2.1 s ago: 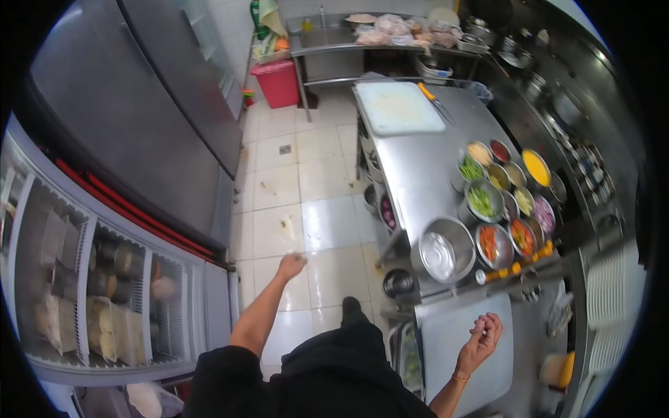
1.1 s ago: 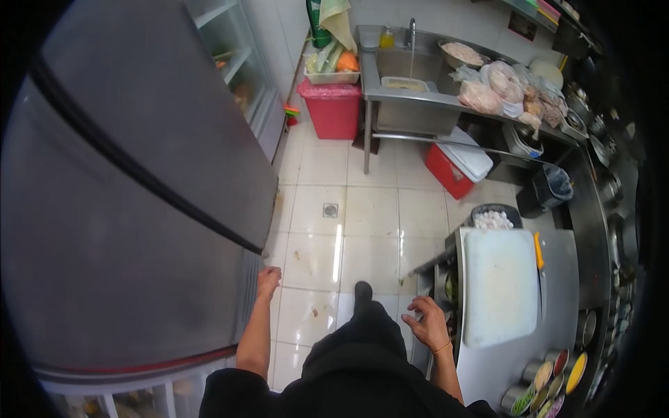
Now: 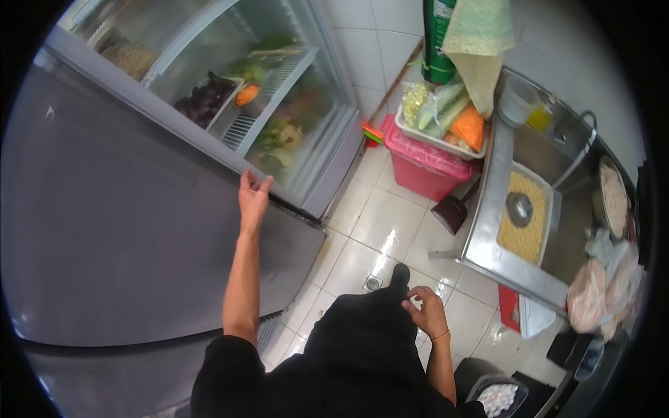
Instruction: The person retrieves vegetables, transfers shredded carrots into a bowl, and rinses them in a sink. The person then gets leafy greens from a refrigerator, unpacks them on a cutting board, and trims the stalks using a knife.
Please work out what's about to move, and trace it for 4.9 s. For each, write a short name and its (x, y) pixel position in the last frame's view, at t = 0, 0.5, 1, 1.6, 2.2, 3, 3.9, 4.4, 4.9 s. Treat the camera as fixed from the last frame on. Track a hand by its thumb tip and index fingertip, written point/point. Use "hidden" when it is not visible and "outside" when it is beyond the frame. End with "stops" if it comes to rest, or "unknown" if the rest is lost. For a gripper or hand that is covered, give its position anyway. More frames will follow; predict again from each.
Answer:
clear bag of long green vegetables: (443, 108) (443, 108) (447, 99) (453, 114) (408, 160) (373, 195) (335, 146) (366, 141) (426, 127)
plump bag of cut carrots: (468, 126) (468, 126) (468, 126) (468, 126) (468, 126) (468, 126) (451, 115) (454, 127) (467, 144)
left hand: (269, 177)/(250, 169) (311, 277)/(299, 276) (323, 230)/(327, 232) (322, 201)/(323, 203) (392, 159)/(403, 168) (363, 185)/(376, 192) (329, 147)/(341, 155) (351, 132)/(364, 140) (414, 111)/(422, 120)
right hand: (405, 304)/(412, 297) (422, 170)/(426, 163) (423, 106)/(453, 117) (465, 110)/(465, 109) (410, 157)/(413, 152) (420, 191)/(428, 190) (435, 118)/(461, 130) (465, 131)/(474, 138) (469, 136)/(474, 139)

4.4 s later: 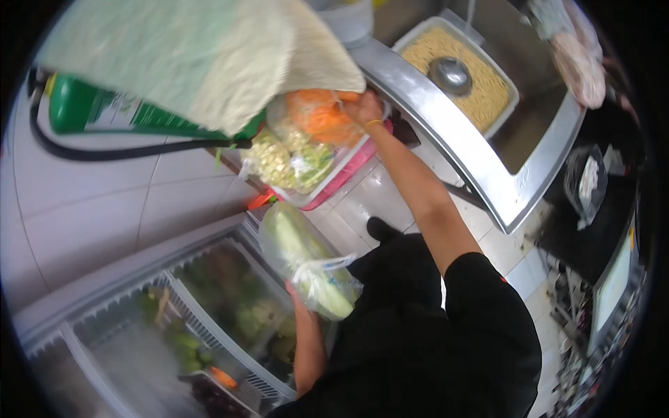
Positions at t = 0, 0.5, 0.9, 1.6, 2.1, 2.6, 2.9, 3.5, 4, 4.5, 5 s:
clear bag of long green vegetables: (306, 261) (297, 177) hidden hidden hidden hidden hidden hidden hidden (343, 216) (375, 205)
plump bag of cut carrots: (322, 117) (355, 107) (333, 124) (313, 123) (316, 122) (312, 161) (308, 199) (290, 138) (290, 138) (290, 138) hidden
clear bag of shredded carrots: (358, 96) (358, 96) (358, 96) (358, 96) (358, 96) (358, 96) (358, 96) (355, 101) (343, 134) (451, 204) (492, 329)
left hand: (289, 276)/(303, 263) (284, 180)/(300, 170) unknown
right hand: (337, 107)/(349, 95) (342, 101)/(347, 93) (334, 94)/(340, 76) (316, 128)/(338, 102) (321, 107)/(338, 86) (330, 158)/(336, 146) (325, 196)/(331, 180) (342, 118)/(354, 100) (351, 103)/(345, 101) (483, 230)/(475, 193) (488, 350)/(500, 333)

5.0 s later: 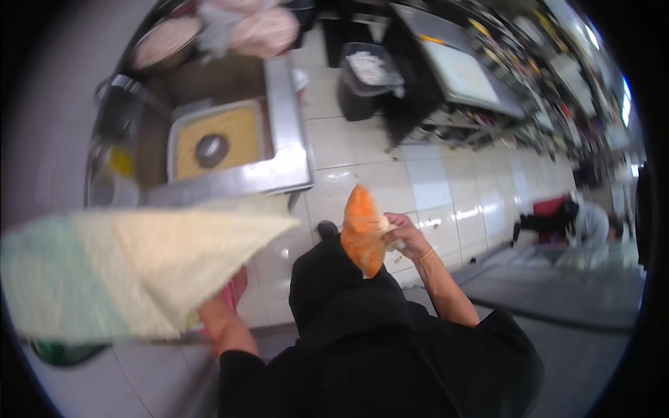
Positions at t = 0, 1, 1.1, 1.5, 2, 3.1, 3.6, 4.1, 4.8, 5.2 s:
clear bag of long green vegetables: (213, 269) (228, 227) hidden hidden hidden hidden hidden hidden hidden hidden
clear bag of shredded carrots: (364, 231) (484, 201) (486, 197) (501, 191) (476, 184) (463, 177) (510, 184) (534, 117) (482, 70) (485, 69)
deep stainless steel bowl: hidden (440, 133) (440, 133) (440, 133) (440, 133) (445, 138) (504, 142) (467, 30) (442, 44) (438, 50)
left hand: (148, 245)/(152, 235) (336, 239)/(335, 243) (369, 206)/(363, 210) (432, 154)/(426, 156) (430, 133)/(420, 139) (438, 143)/(436, 145) (494, 143)/(492, 145) (459, 33)/(452, 22) (433, 50)/(424, 46) (426, 57)/(420, 48)
right hand: (387, 240)/(375, 223) (477, 211)/(475, 205) (480, 207)/(478, 201) (498, 204)/(496, 203) (472, 189)/(470, 191) (460, 181)/(459, 181) (509, 188)/(508, 188) (544, 125)/(537, 119) (490, 69)/(488, 68) (495, 74)/(491, 69)

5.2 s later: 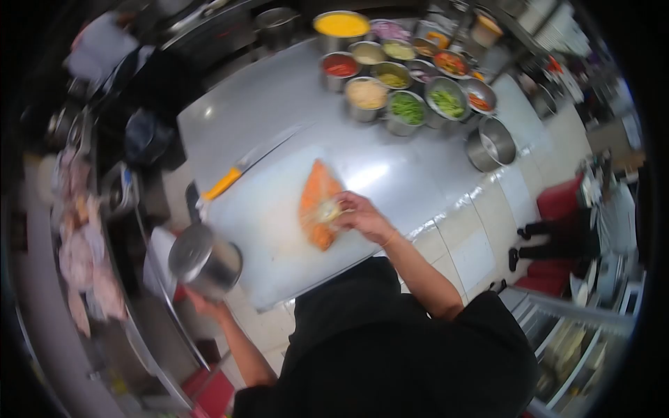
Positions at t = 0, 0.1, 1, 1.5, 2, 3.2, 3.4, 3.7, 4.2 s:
deep stainless steel bowl: (205, 261) (189, 264) (480, 171) (546, 127) (537, 118) (521, 108) (523, 107) (519, 110) (518, 112)
beige and pink cloth: hidden hidden (526, 83) (526, 83) (526, 83) (502, 111) (501, 113) (522, 108) (527, 77)
left hand: (199, 287)/(183, 286) (193, 292)/(180, 290) (460, 189)/(455, 184) (537, 130)/(532, 123) (534, 124)/(528, 122) (514, 113)/(509, 113) (516, 111)/(514, 112) (512, 112)/(508, 110) (502, 113)/(496, 118)
right hand: (336, 221)/(332, 201) (337, 219)/(334, 202) (523, 159)/(518, 154) (547, 128)/(547, 126) (532, 97)/(535, 94) (510, 128)/(499, 112) (507, 128)/(499, 122) (526, 111)/(521, 111) (523, 80)/(520, 73)

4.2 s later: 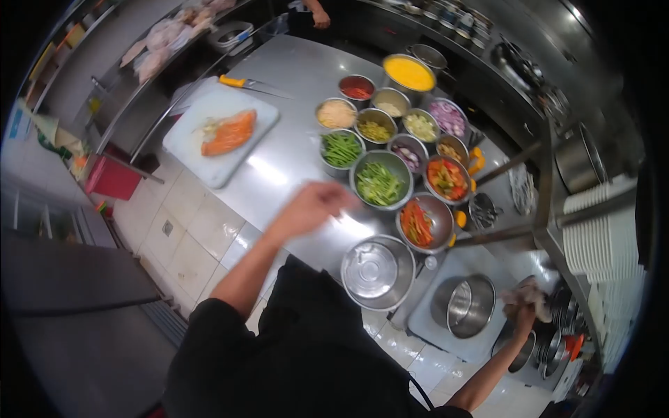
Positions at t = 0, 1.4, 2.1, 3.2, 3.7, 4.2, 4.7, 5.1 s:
clear bag of shredded carrots: (228, 134) (229, 148) (231, 146) (233, 151) (233, 145) (253, 155) (254, 157) (246, 140)
beige and pink cloth: (526, 299) hidden hidden hidden (500, 287) stops
left hand: (354, 201)/(351, 205) (226, 150)/(224, 148) (210, 158)/(211, 152) (213, 151)/(213, 146) (215, 142)/(210, 130) (233, 144)/(232, 142) (238, 146)/(239, 145) (243, 152)/(247, 141)
right hand: (520, 298)/(527, 292) (229, 143)/(228, 141) (224, 165)/(222, 166) (226, 142)/(223, 138) (226, 99)/(225, 117) (261, 122)/(262, 122) (252, 149)/(249, 145) (243, 91)/(241, 98)

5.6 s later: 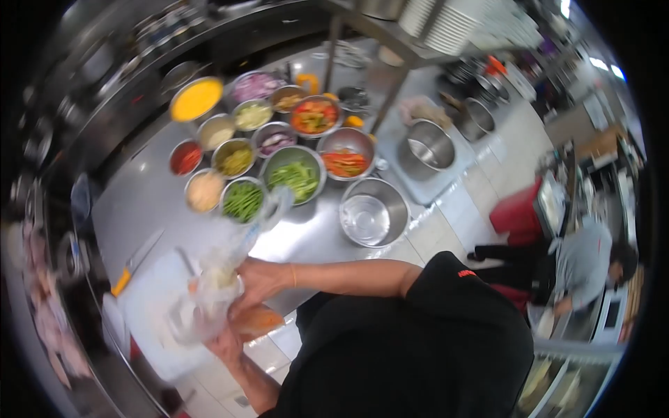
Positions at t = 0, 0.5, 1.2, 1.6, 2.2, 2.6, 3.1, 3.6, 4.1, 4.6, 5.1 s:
clear bag of shredded carrots: (230, 307) (437, 179) (498, 115) (477, 110) (502, 103) (494, 105) (490, 108) (518, 95) (527, 89) (526, 84) (513, 98)
left hand: (210, 311)/(203, 301) (393, 208)/(366, 177) (474, 127)/(483, 121) (485, 101)/(478, 95) (500, 99)/(488, 94) (478, 107)/(473, 102) (476, 109)/(472, 105) (516, 86)/(512, 82) (532, 75)/(530, 67) (484, 105)/(479, 102) (477, 128)/(474, 126)
right hand: (236, 317)/(206, 276) (473, 160)/(456, 146) (524, 100)/(521, 90) (486, 116)/(476, 112) (511, 116)/(510, 106) (506, 100)/(504, 99) (503, 91)/(498, 93) (524, 80)/(516, 76) (525, 78)/(531, 74) (534, 74)/(539, 72) (536, 91)/(535, 88)

